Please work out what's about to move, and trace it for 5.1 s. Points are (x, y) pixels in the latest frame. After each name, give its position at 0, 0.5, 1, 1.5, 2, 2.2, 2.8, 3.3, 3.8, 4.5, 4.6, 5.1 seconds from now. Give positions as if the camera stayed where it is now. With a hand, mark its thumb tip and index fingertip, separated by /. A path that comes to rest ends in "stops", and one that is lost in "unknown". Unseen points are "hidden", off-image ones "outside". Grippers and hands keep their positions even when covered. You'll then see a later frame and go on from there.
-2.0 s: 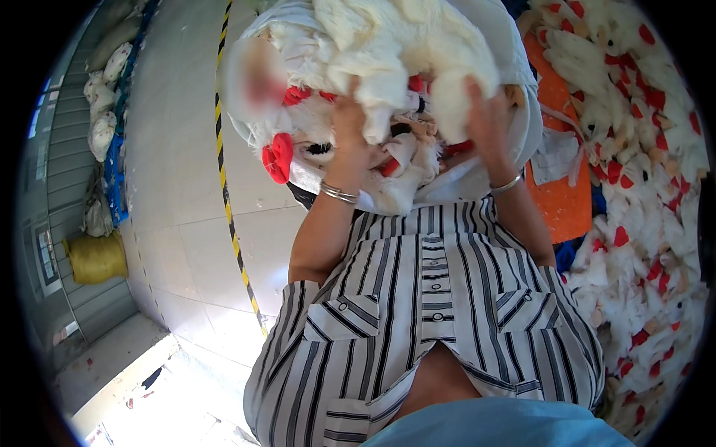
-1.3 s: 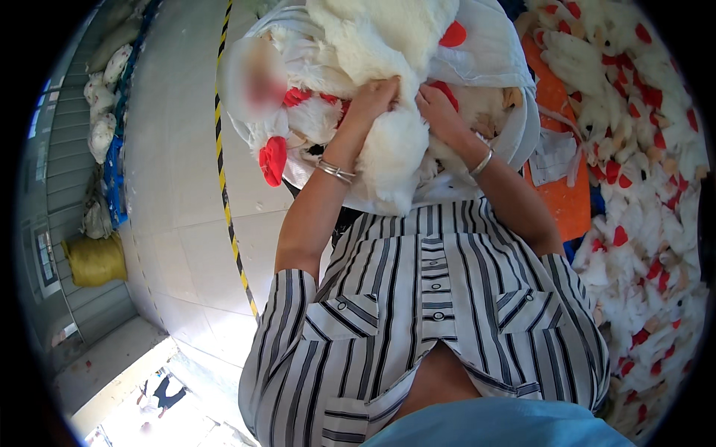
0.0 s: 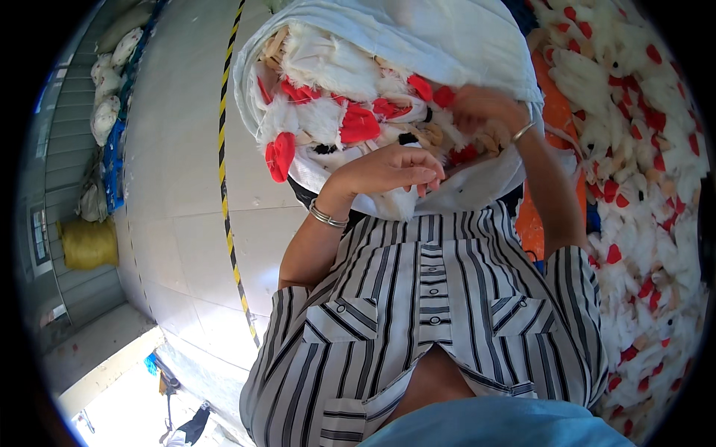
large white woven sack: (408, 50) (413, 38) (405, 24) (398, 32) (297, 36) (262, 23) (262, 23) (262, 23) outside outside outside (418, 3)
bunch of white plush skins: hidden (444, 87) (457, 93) (457, 105) (439, 106) (465, 83) (424, 101) (430, 154) (414, 116) (402, 109) (407, 116) (400, 126)
white plush lamb skin with red feet: hidden hidden hidden hidden hidden hidden hidden hidden (431, 38) (443, 54) (462, 88) (458, 109)
left hand: (432, 177)/(440, 182) (425, 128)/(424, 121) (391, 75)/(386, 57) (389, 73)/(387, 56) (400, 105)/(400, 82) (362, 19)/outside (356, 77)/(354, 63) (391, 132)/(382, 111) (316, 3)/outside (341, 30)/(337, 37) (341, 32)/(339, 37) (308, 41)/(316, 42)
right hand: (456, 109)/(460, 117) (430, 89)/(435, 50) (465, 67)/(464, 48) (459, 62)/(467, 39) (477, 91)/(487, 58) outside (463, 106)/(473, 71) (456, 144)/(462, 120) (514, 17)/(518, 2) (498, 70)/(503, 55) (515, 127)/(521, 113) (520, 167)/(523, 151)

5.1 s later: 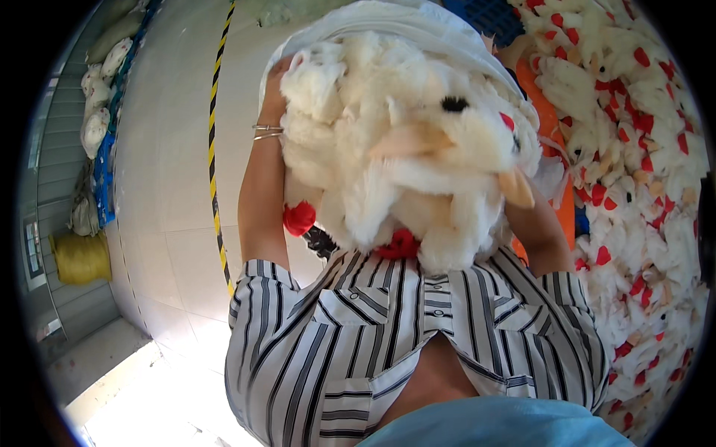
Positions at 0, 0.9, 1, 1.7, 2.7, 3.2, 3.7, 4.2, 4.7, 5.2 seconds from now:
large white woven sack: (408, 25) (407, 39) (417, 40) (436, 65) stops
bunch of white plush skins: (392, 151) (383, 194) (392, 236) stops
white plush lamb skin with red feet: (447, 129) (382, 107) (379, 104) (397, 153) (434, 108) (419, 132) (411, 106) (427, 111) (483, 148) (431, 156)
left hand: (298, 59)/(306, 59) (364, 132)/(357, 101) (365, 132)/(357, 102) (360, 98)/(369, 80) (295, 44)/(310, 34) (323, 75)/(321, 53) (392, 36)/(392, 45) (422, 37)/(429, 46) outside (400, 24)/(429, 46)
right hand: (508, 180)/(511, 164) (495, 53)/(494, 61) (505, 59)/(502, 67) (447, 68)/(434, 46) outside (520, 23)/(505, 24) (432, 99)/(438, 93) (445, 96)/(435, 100) (518, 59)/(520, 90) (453, 64)/(437, 85)

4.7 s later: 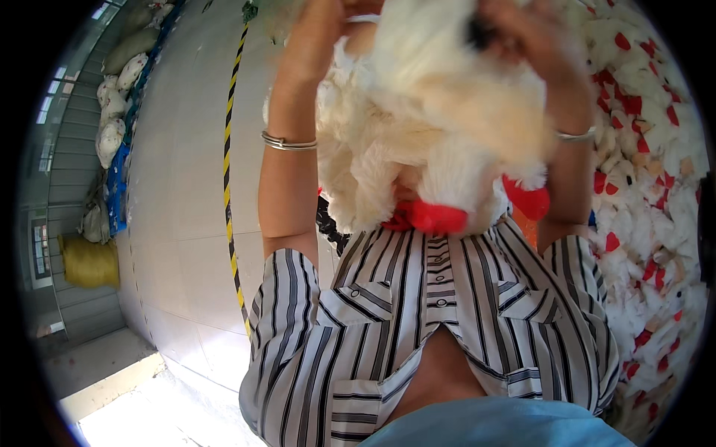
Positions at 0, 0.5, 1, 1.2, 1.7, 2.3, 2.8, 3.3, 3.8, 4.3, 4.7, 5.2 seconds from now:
white plush lamb skin with red feet: (447, 84) (417, 116) (424, 115) (434, 71) (430, 87) (462, 58) (462, 94) (430, 121) (430, 123) (439, 120) (439, 121) (440, 77)
left hand: outside/(366, 0) (382, 23)/(409, 41) (398, 9)/(410, 25) outside (480, 174)/(490, 112) (294, 3)/outside (352, 36)/(357, 35) (408, 67)/(414, 70) (418, 61)/(420, 71) (405, 51)/(415, 57) (437, 52)/(432, 54) (211, 40)/(224, 36)
right hand: (467, 23)/(479, 50) (425, 45)/(417, 66) (443, 32)/(435, 56) outside (475, 90)/(471, 82) (596, 98)/(593, 87) (569, 38)/(551, 18) (432, 83)/(433, 87) (442, 78)/(435, 79) (455, 72)/(445, 75) (466, 56)/(448, 64) (621, 76)/(612, 67)

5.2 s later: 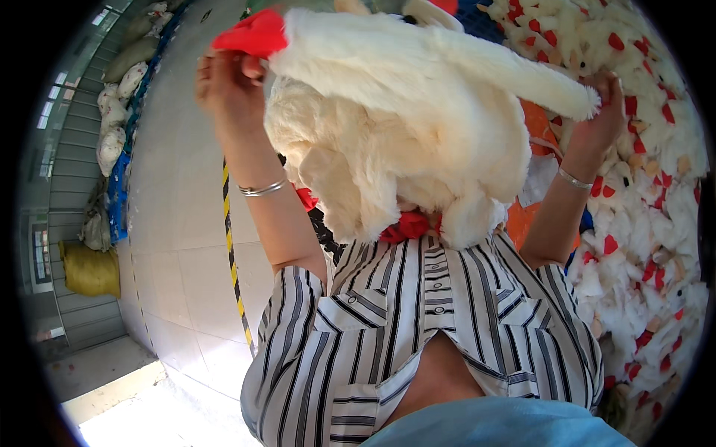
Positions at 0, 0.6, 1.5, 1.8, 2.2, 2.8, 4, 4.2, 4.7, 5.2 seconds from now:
white plush lamb skin with red feet: (436, 89) (423, 92) (464, 105) (455, 108) (424, 110) (426, 112) hidden hidden hidden hidden
white plush lamb skin with red feet: hidden hidden hidden hidden hidden hidden (442, 180) (442, 180) (441, 177) (433, 165)
left hand: (219, 50)/(232, 47) (308, 8)/(315, 4) (432, 96)/(440, 92) (425, 112)/(434, 108) (298, 131)/(302, 122) (396, 120)/(403, 113) (413, 113)/(417, 124) (416, 121)/(419, 131) (414, 126)/(419, 135) (395, 120)/(401, 128)
right hand: (617, 84)/(608, 76) (524, 25)/(509, 15) (508, 98)/(505, 64) (482, 122)/(494, 82) (496, 148)/(492, 155) (478, 119)/(472, 118) (605, 80)/(599, 64) (493, 118)/(500, 110) (498, 113)/(497, 115) (493, 146)/(493, 133)

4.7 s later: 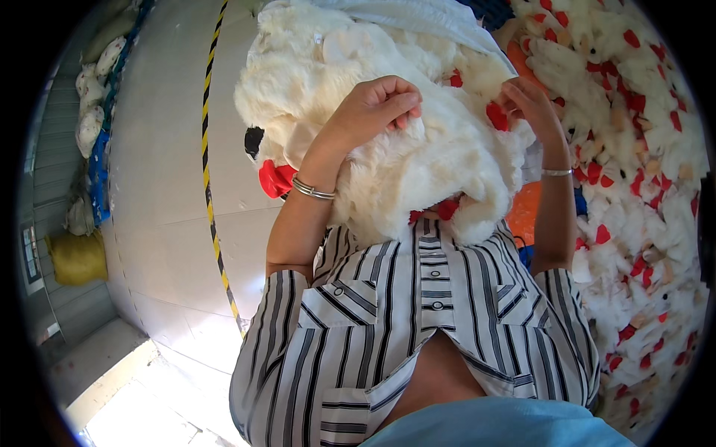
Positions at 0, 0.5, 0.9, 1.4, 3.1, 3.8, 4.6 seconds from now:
white plush lamb skin with red feet: (442, 156) (438, 147) (445, 131) (360, 121) (484, 95) (413, 106) (418, 97)
left hand: (413, 96)/(419, 106) (392, 88)/(398, 97) (399, 117)/(403, 95) (234, 54)/(247, 36) unknown
right hand: (505, 88)/(503, 90) (499, 125)/(499, 110) (490, 112)/(490, 96) (455, 126)/(453, 118) unknown

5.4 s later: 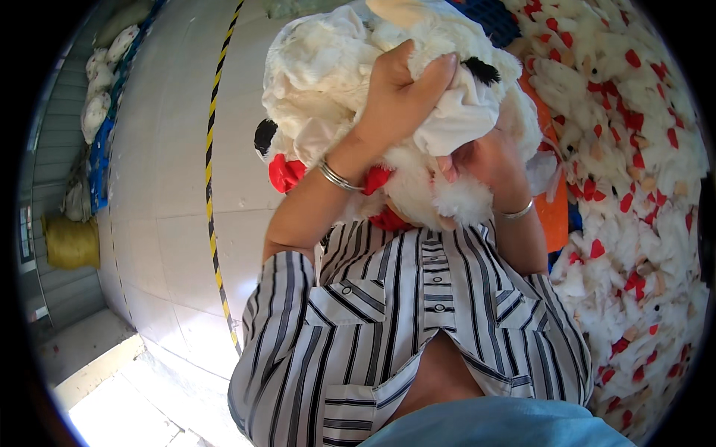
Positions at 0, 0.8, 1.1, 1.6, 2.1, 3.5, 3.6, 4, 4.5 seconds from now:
white plush lamb skin with red feet: (447, 106) (390, 128) (413, 110) (443, 115) (452, 126) (453, 138) (455, 123) (459, 98) (431, 106)
left hand: (454, 61)/(455, 65) outside (444, 55)/(449, 43) (464, 35)/(463, 20) (474, 73)/(484, 47) (492, 86)/(488, 58) (477, 117)/(495, 69) (407, 88)/(402, 49) (412, 72)/(391, 23)
right hand: (463, 122)/(447, 119) (446, 89)/(425, 104) (457, 97)/(457, 86) (505, 54)/(509, 37) (556, 64)/(551, 39) (535, 63)/(523, 46) (570, 64)/(550, 45) (578, 69)/(567, 64) (461, 103)/(485, 78)

